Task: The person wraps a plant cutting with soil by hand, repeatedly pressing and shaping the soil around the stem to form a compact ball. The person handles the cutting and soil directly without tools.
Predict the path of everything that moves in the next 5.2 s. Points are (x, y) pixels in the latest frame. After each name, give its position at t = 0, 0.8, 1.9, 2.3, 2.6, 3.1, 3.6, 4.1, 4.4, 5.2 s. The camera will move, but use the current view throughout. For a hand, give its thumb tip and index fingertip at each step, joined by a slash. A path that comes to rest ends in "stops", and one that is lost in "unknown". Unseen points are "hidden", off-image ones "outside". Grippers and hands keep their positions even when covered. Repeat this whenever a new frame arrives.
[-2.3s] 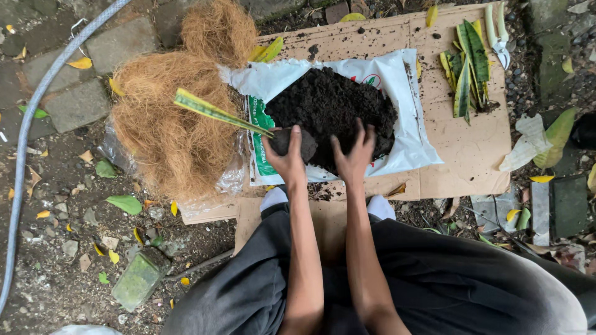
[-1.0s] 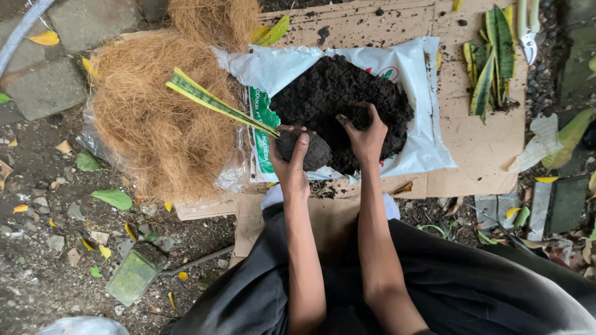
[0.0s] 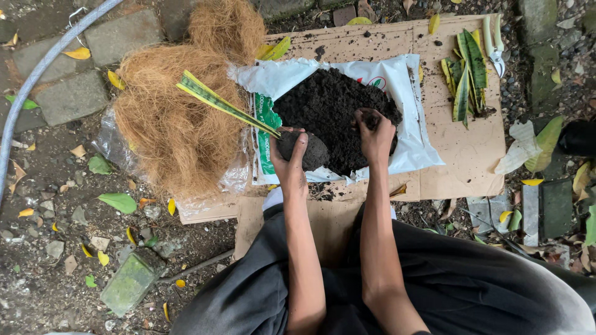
snake plant cutting with soil ball: (300, 149) (300, 150) (305, 151) (311, 147) (325, 140) (357, 143) (361, 135) (359, 134) (365, 136) (363, 148)
left hand: (304, 137)/(290, 129) (304, 139)/(290, 132) (306, 141)/(288, 132) (296, 141)/(297, 127) (342, 135)/(314, 119) (370, 135)/(364, 124) (370, 127)/(366, 122) (386, 132)/(367, 119) (394, 132)/(380, 124) (385, 145)/(379, 134)
right hand: (358, 112)/(360, 109) (359, 120)/(363, 113) (331, 141)/(345, 134) (389, 133)/(371, 133) (397, 129)/(385, 127) (399, 136)/(376, 109) (403, 122)/(400, 90) (385, 129)/(365, 117) (385, 133)/(372, 113) (399, 135)/(388, 122)

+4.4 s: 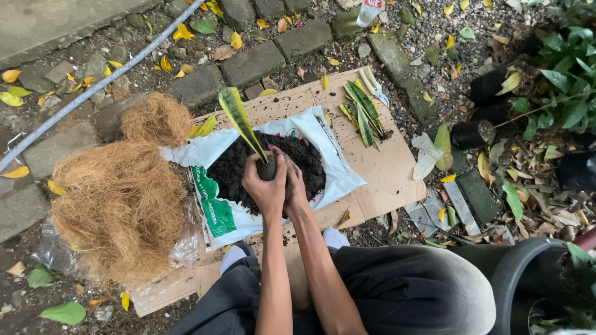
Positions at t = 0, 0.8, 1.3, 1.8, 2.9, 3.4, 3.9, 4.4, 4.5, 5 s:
snake plant cutting with soil ball: (267, 167) (273, 177) (257, 184) (263, 187) (271, 190) (275, 185) (230, 191) (231, 197) (230, 198) (241, 191)
left hand: (281, 155)/(270, 153) (284, 169)/(277, 162) (265, 175)/(248, 171) (271, 176)/(260, 174) (276, 170)/(277, 175) (280, 172)/(269, 169) (237, 185)/(216, 185) (225, 194)/(218, 186) (229, 195)/(219, 187) (235, 190)/(230, 182)
right hand: (285, 160)/(273, 149) (298, 159)/(290, 153) (294, 164)/(272, 163) (284, 167)/(267, 169) (298, 171)/(273, 179) (293, 174)/(275, 178) (262, 183)/(276, 158) (264, 187)/(267, 177) (268, 176)/(272, 176) (292, 158)/(285, 154)

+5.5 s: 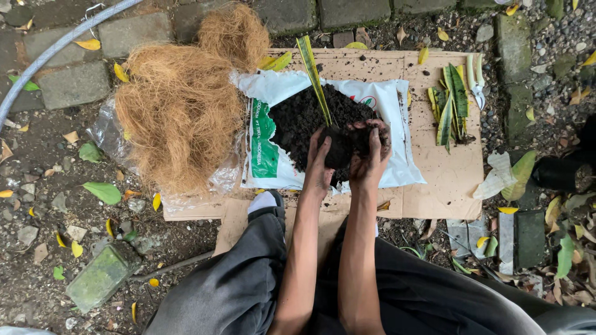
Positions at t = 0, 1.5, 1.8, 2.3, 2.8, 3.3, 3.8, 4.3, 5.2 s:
snake plant cutting with soil ball: (336, 146) (334, 141) (336, 141) (339, 146) (333, 146) (335, 149) (324, 147) (301, 143) (311, 139)
left hand: (327, 139)/(326, 127) (343, 143)/(331, 127) (343, 140)/(332, 126) (345, 142)/(334, 128) (314, 137)/(324, 132) (337, 144)/(330, 134) (316, 145)/(316, 137) (292, 134)/(294, 125) (291, 132)/(298, 124)
right hand: (375, 132)/(371, 123) (351, 142)/(351, 123) (362, 140)/(360, 124) (354, 142)/(356, 129) (375, 138)/(366, 130) (359, 136)/(352, 128) (338, 135)/(335, 133) (332, 152)/(352, 135) (353, 134)/(356, 139)

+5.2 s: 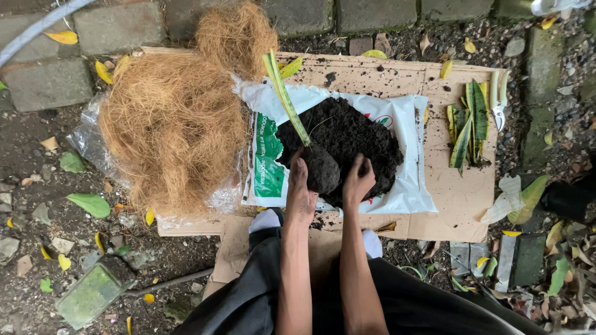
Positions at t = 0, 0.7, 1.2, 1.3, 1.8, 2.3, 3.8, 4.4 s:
snake plant cutting with soil ball: (318, 167) (335, 177) (367, 171) (368, 172) (365, 162) (364, 163) (356, 164) (349, 170)
left hand: (296, 161)/(304, 147) (334, 170)/(329, 157) (349, 157)/(361, 150) (351, 156)/(362, 147) (355, 151)/(357, 140) (374, 160)/(360, 140) (337, 153)/(339, 138) (346, 161)/(341, 145)
right hand: (359, 154)/(361, 158) (403, 170)/(385, 182) (382, 170)/(379, 163) (376, 176)/(371, 167) (385, 171)/(386, 148) (395, 163)/(382, 142) (369, 179)/(379, 150) (377, 171)/(373, 148)

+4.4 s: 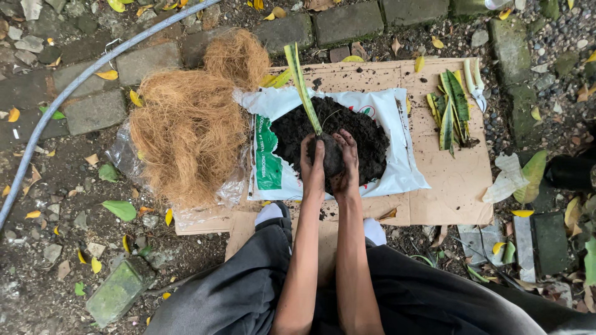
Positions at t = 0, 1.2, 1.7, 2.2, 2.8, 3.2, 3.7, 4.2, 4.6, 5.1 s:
snake plant cutting with soil ball: (325, 153) (334, 149) (337, 163) (342, 176) (302, 176) (289, 173) (290, 174) (296, 172) (293, 175) (289, 180)
left hand: (320, 144)/(317, 135) (344, 137)/(334, 135) (355, 148)/(346, 152) (361, 170)/(351, 170) (304, 162)/(298, 161) (285, 161)/(282, 161) (286, 163)/(283, 163) (296, 161)/(292, 161) (288, 164)/(283, 163) (284, 167)/(280, 167)
right hand: (346, 148)/(343, 132) (358, 131)/(336, 134) (364, 154)/(336, 150) (369, 161)/(343, 167) (330, 158)/(335, 150) (311, 182)/(345, 156) (310, 171)/(349, 150) (313, 172)/(342, 155) (324, 170)/(332, 157) (334, 156)/(351, 146)

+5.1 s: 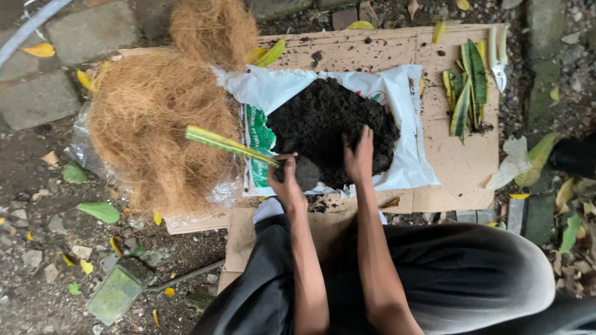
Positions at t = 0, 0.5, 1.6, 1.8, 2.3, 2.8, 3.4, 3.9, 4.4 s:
snake plant cutting with soil ball: (297, 172) (296, 172) (285, 170) (287, 169) (297, 174) (306, 156) (331, 161) (342, 166) (342, 157)
left hand: (290, 158)/(285, 155) (288, 158)/(284, 154) (279, 156)/(275, 155) (283, 155)/(279, 155) (291, 157)/(283, 154) (285, 147)/(292, 133) (333, 148)/(328, 135) (349, 151)/(345, 144) (359, 152)/(349, 142)
right hand: (346, 134)/(367, 122) (357, 129)/(358, 124) (303, 151)/(335, 122) (308, 148)/(328, 131) (334, 139)/(339, 128) (357, 138)/(352, 129) (358, 158)/(345, 137) (391, 165)/(368, 122) (372, 147)/(353, 129)

